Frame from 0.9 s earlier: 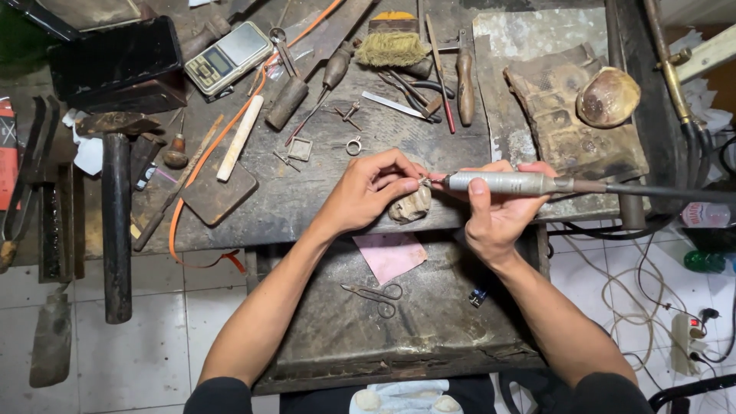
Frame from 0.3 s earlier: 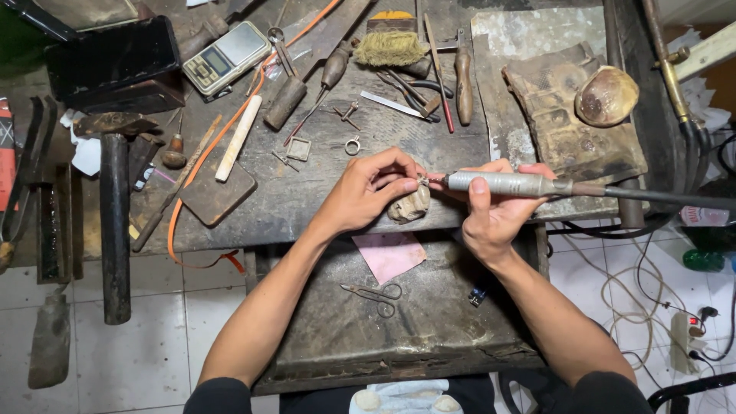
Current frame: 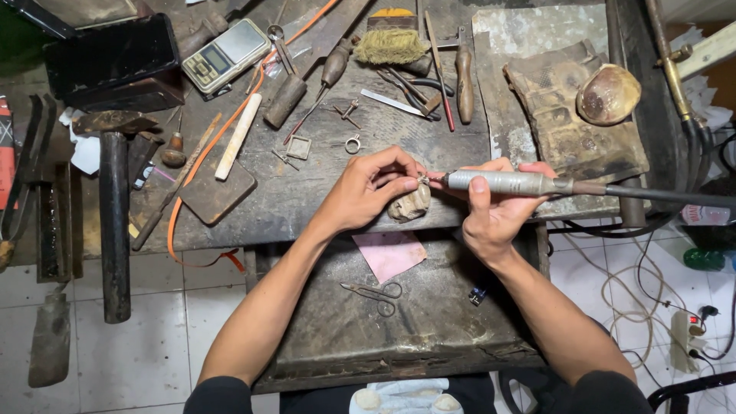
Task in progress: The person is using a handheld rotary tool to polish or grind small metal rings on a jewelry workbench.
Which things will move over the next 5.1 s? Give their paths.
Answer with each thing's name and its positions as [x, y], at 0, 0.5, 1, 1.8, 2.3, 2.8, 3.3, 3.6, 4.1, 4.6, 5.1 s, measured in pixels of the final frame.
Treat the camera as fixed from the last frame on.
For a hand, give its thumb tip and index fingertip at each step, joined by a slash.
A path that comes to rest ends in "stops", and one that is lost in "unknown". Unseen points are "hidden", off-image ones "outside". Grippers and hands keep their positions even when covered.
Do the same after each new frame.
right hand: [480, 177]/[522, 167] [464, 178]/[513, 168] [451, 178]/[499, 172] [444, 184]/[489, 175] [462, 182]/[510, 177] [471, 178]/[508, 171] [465, 175]/[502, 170] [451, 178]/[469, 171] [443, 177]/[461, 168] [464, 170]/[474, 165] [449, 175]/[460, 170]

